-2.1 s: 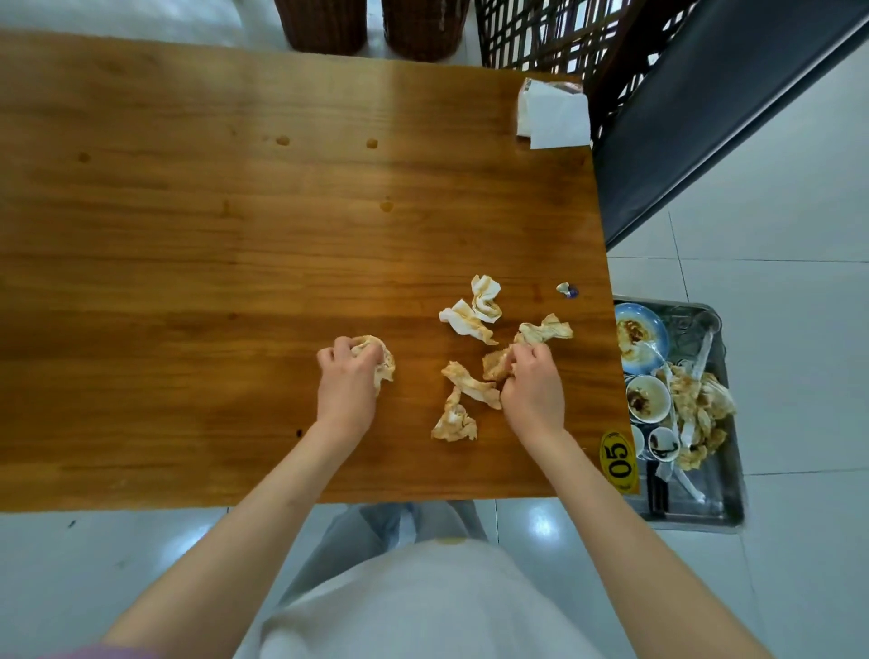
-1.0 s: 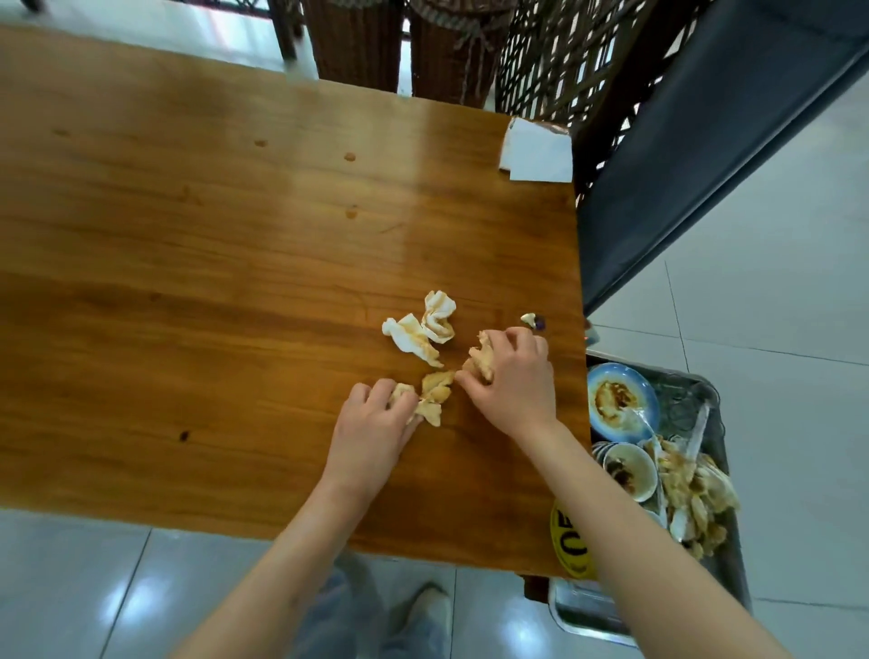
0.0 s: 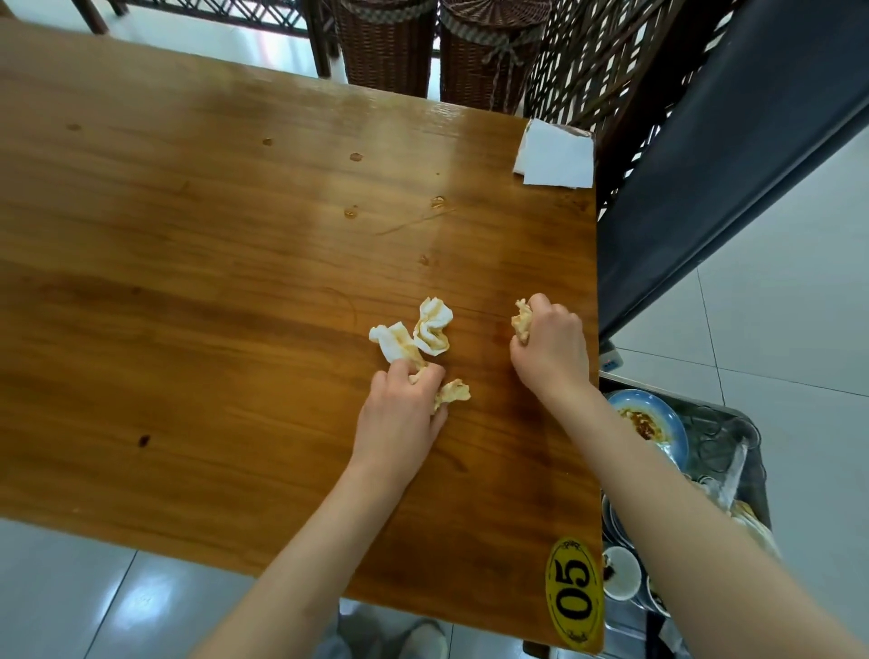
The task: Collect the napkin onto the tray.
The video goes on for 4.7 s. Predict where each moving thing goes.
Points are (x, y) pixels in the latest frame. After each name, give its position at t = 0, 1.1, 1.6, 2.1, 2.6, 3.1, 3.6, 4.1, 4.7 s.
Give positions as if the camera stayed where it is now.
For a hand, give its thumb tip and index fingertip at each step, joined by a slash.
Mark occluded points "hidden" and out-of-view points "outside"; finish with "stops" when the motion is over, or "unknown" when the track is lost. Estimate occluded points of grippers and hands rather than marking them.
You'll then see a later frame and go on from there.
crumpled white stained napkins: (429, 385) (391, 352) (380, 370) (362, 384) (328, 422) (475, 474) (676, 629) (655, 596) (658, 617)
crumpled brown soiled napkin: (523, 321) (548, 334) (549, 336) (519, 355) (546, 430) (697, 536) (819, 617) (711, 563) (684, 573)
left hand: (446, 394)/(441, 363) (387, 374)/(388, 340) (374, 389)/(377, 344) (346, 402)/(353, 371) (300, 447)/(312, 409) (485, 528)/(498, 486) outside (718, 651)/(723, 620) outside/(723, 635)
right hand: (517, 330)/(524, 314) (535, 347)/(544, 339) (533, 346)/(543, 337) (491, 349)/(490, 357) (499, 420)/(513, 441) (724, 558)/(756, 596) outside (745, 591)/(761, 588) (726, 611)/(751, 570)

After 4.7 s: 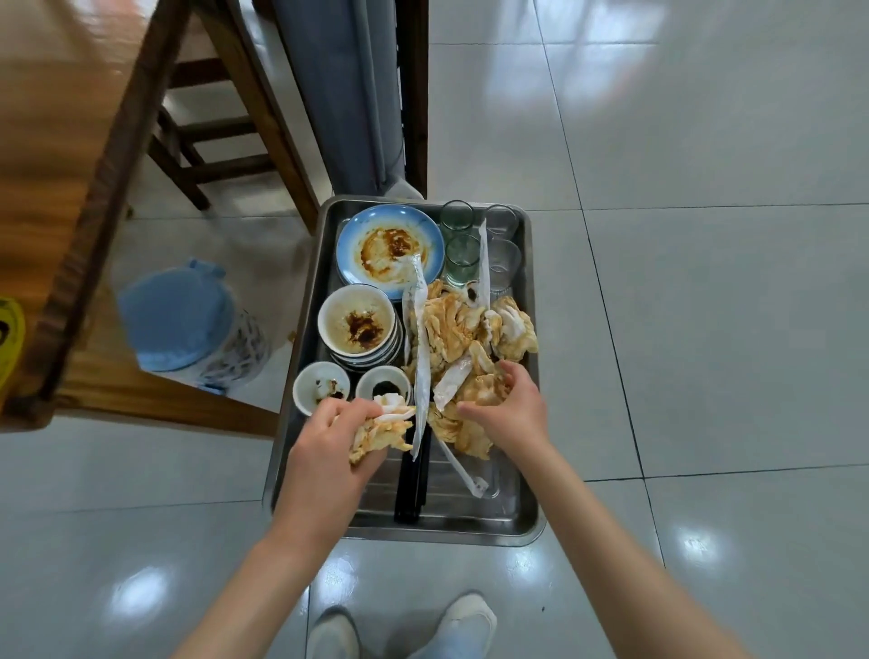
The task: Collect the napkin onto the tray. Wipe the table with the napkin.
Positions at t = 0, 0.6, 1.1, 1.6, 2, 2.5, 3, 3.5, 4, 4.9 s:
crumpled white stained napkins: (383, 428) (414, 382) (474, 339) (483, 336) (483, 343) (463, 348) stops
crumpled brown soiled napkin: (482, 395) (485, 407) (482, 413) (481, 405) (478, 413) (478, 413) (478, 413) hidden hidden hidden
left hand: (386, 447)/(388, 413) (416, 398)/(418, 364) (463, 354)/(468, 328) (469, 372)/(494, 330) (481, 363)/(484, 306) (475, 335)/(465, 255) (387, 345)/(337, 186) unknown
right hand: (453, 402)/(498, 358) (495, 400)/(505, 371) (484, 403)/(509, 360) (481, 383)/(522, 333) (476, 377)/(518, 328) (494, 360)/(534, 307) (495, 364)/(545, 246) unknown

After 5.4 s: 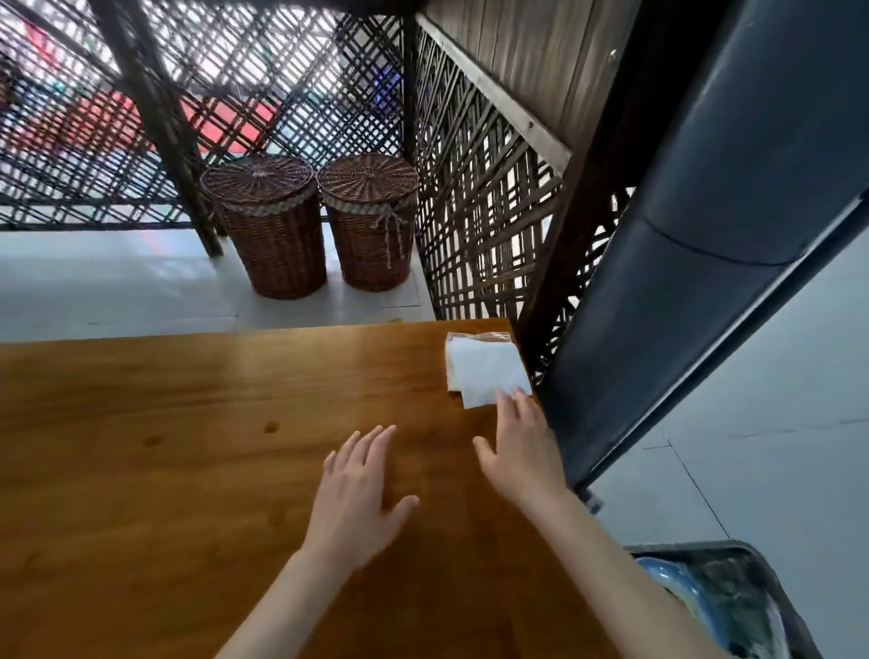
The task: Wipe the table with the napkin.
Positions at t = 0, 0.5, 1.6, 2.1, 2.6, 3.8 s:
clean white napkin: (490, 372) (490, 372) (490, 365) (489, 370) (495, 375) (491, 446)
left hand: (421, 482)/(392, 412) (446, 409)/(423, 342) (466, 383)/(456, 323) (467, 382)/(456, 323) (470, 380)/(459, 323) (442, 411)/(416, 348)
right hand: (474, 429)/(496, 381) (477, 410)/(495, 357) (521, 395)/(506, 365) (523, 387)/(510, 368) (537, 400)/(525, 379) (500, 454)/(510, 440)

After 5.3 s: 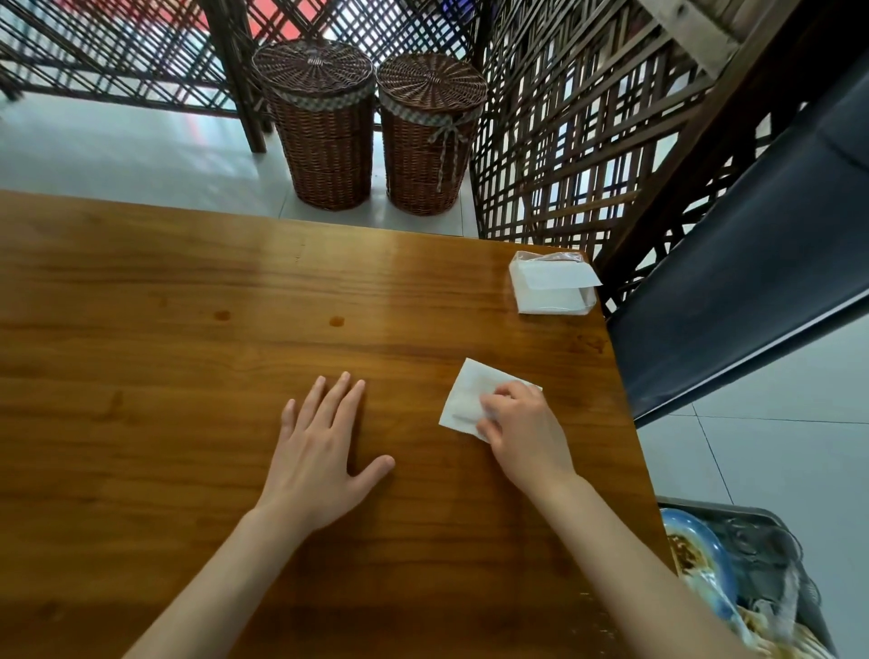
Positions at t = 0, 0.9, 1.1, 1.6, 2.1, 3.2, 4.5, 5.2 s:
clean white napkin: (478, 398) (455, 364) (446, 375) (457, 355) (444, 374) (345, 396) (335, 302) (359, 348)
left hand: (398, 445)/(360, 369) (402, 444)/(374, 378) (401, 446)/(373, 380) (401, 447)/(371, 383) (353, 468)/(320, 391) (302, 471)/(278, 401) (272, 398)/(252, 335) (262, 402)/(244, 339)
right hand: (480, 407)/(479, 401) (458, 359)/(456, 352) (454, 372)/(451, 367) (463, 355)/(460, 351) (450, 377)/(447, 372) (353, 393)/(349, 397) (342, 304)/(338, 299) (336, 359)/(341, 364)

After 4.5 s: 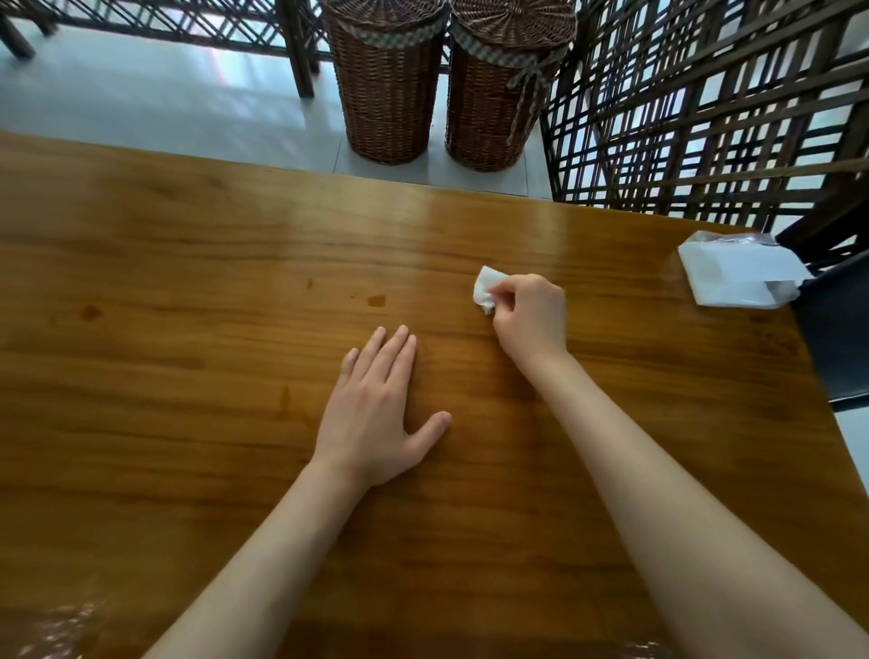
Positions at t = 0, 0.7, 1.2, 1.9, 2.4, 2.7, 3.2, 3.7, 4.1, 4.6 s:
clean white napkin: (490, 288) (531, 346) (520, 350) (352, 293) (313, 277) (305, 304) (322, 344) (249, 408) (234, 494) (180, 571)
left hand: (455, 405)/(416, 328) (444, 409)/(410, 333) (434, 414)/(394, 339) (222, 360)/(219, 296) (209, 354)/(219, 299) (203, 353)/(219, 299) (201, 380)/(218, 321) (160, 468)/(186, 394) (120, 518)/(138, 439) outside/(47, 565)
right hand: (502, 292)/(491, 284) (505, 357)/(507, 362) (537, 351)/(518, 352) (371, 300)/(355, 302) (323, 270)/(311, 264) (313, 304)/(299, 297) (335, 351)/(315, 350) (260, 411)/(243, 400) (249, 512)/(219, 508) (190, 584)/(170, 575)

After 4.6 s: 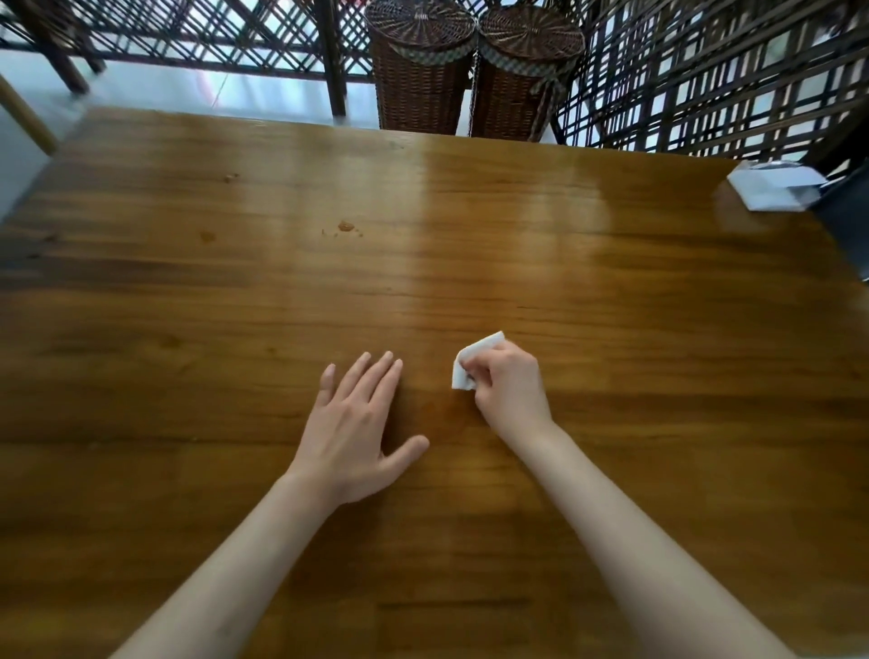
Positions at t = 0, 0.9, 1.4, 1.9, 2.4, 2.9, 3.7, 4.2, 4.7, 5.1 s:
clean white napkin: (471, 361) (510, 383) (541, 384) (560, 383) (400, 278) (371, 210) (360, 223) (359, 218) (320, 196) (268, 155)
left hand: (430, 428)/(401, 351) (425, 463)/(390, 371) (503, 483)/(462, 391) (457, 455)/(421, 371) (275, 296)/(249, 244) (305, 251)/(294, 211) (306, 254)/(294, 216) (307, 254)/(296, 217) (214, 225)/(203, 184) (149, 222)/(151, 190)
right hand: (482, 367)/(462, 366) (527, 403)/(506, 395) (543, 394)/(534, 381) (563, 392)/(555, 379) (408, 286)/(396, 287) (376, 214)/(365, 215) (353, 225)/(362, 213) (361, 220)/(356, 220) (316, 203)/(317, 205) (271, 155)/(272, 152)

